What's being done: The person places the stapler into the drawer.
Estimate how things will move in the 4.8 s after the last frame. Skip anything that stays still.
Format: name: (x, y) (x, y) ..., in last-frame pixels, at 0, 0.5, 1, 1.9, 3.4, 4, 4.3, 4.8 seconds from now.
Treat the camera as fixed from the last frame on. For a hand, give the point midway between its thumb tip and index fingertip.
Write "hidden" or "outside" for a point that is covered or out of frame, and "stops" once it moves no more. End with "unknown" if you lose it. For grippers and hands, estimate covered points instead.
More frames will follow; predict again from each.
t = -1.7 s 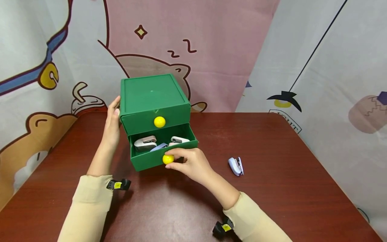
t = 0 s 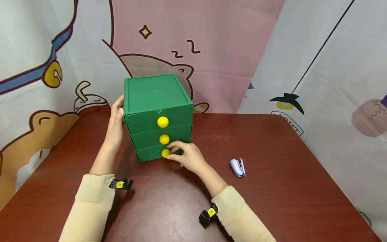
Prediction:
green drawer with yellow knob: (164, 153) (164, 152) (165, 158) (170, 173) stops
right hand: (171, 153) (168, 155) (170, 162) (175, 179) (232, 158) (239, 162) (240, 166) (239, 168)

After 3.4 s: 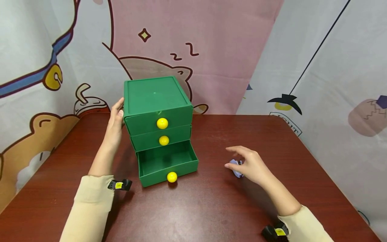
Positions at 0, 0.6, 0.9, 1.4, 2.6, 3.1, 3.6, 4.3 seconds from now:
small pale lavender stapler: (236, 168) (236, 168) (237, 168) (236, 168) (203, 154) (185, 152) (179, 153) (173, 157)
right hand: (230, 158) (238, 163) (238, 166) (238, 168) (204, 155) (185, 152) (180, 153) (176, 157)

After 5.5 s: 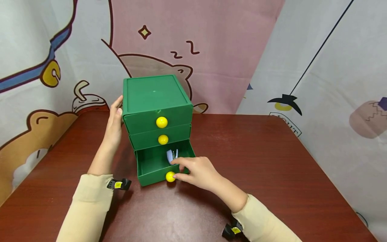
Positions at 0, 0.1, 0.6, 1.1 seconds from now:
right hand: (177, 171) (177, 173) (174, 176) (172, 180)

